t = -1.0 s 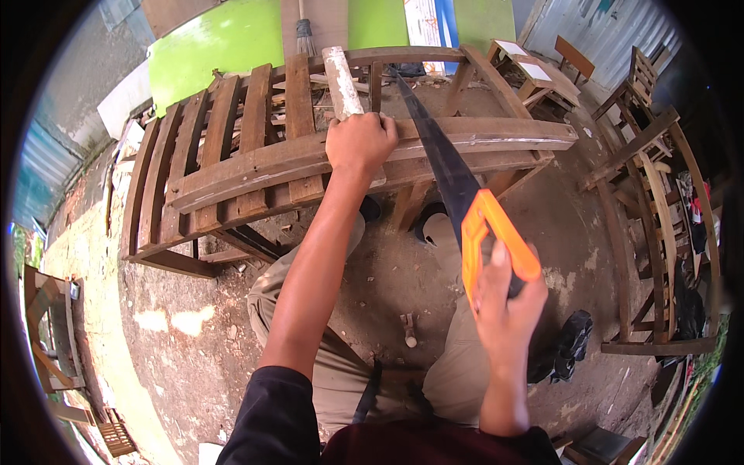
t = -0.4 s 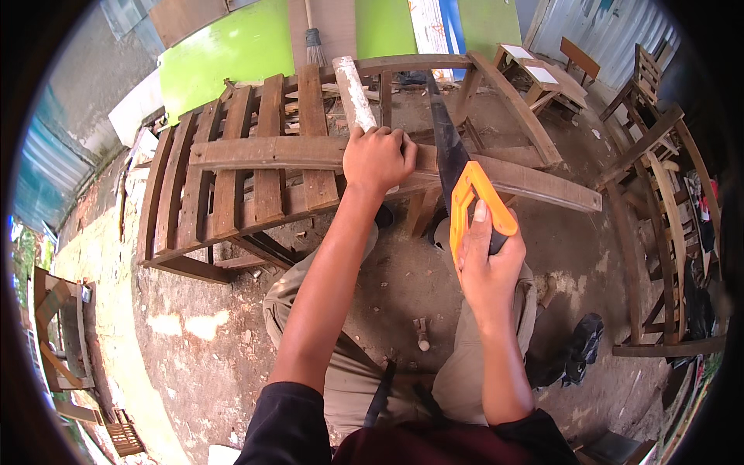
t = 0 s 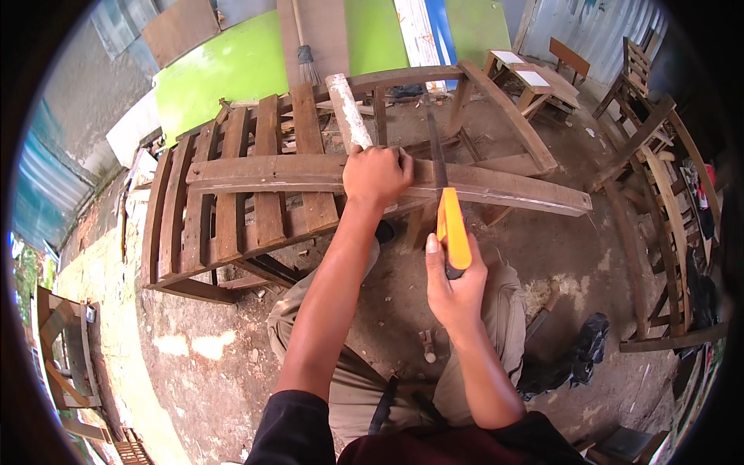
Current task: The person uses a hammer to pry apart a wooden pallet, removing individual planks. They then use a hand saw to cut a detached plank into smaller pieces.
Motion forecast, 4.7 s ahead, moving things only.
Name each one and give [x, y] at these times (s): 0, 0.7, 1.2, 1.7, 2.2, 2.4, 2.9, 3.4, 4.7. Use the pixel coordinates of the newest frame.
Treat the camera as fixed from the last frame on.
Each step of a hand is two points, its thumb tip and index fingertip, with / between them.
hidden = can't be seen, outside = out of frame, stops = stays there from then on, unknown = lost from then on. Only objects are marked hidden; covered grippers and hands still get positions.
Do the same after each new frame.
hand saw with orange handle: [442, 178] [485, 200] [474, 192] [443, 212] [443, 219] [419, 150] [413, 149] [444, 229] [450, 234]
long brown wooden beam: [389, 177] [394, 161] [384, 167] [382, 166] [369, 173] [375, 169] [376, 167] [374, 170] [380, 166]
left hand: [404, 155]/[392, 165] [368, 140]/[355, 150] [376, 146]/[361, 160] [379, 144]/[362, 164] [373, 148]/[361, 168] [375, 146]/[365, 165] [375, 145]/[365, 164] [373, 149]/[358, 162] [372, 147]/[359, 158]
right hand: [431, 243]/[438, 246] [444, 291]/[456, 285] [467, 288]/[468, 252] [464, 293]/[455, 277] [477, 297]/[465, 309] [441, 187]/[436, 209] [431, 200]/[431, 217] [460, 287]/[456, 292] [451, 293]/[452, 295]

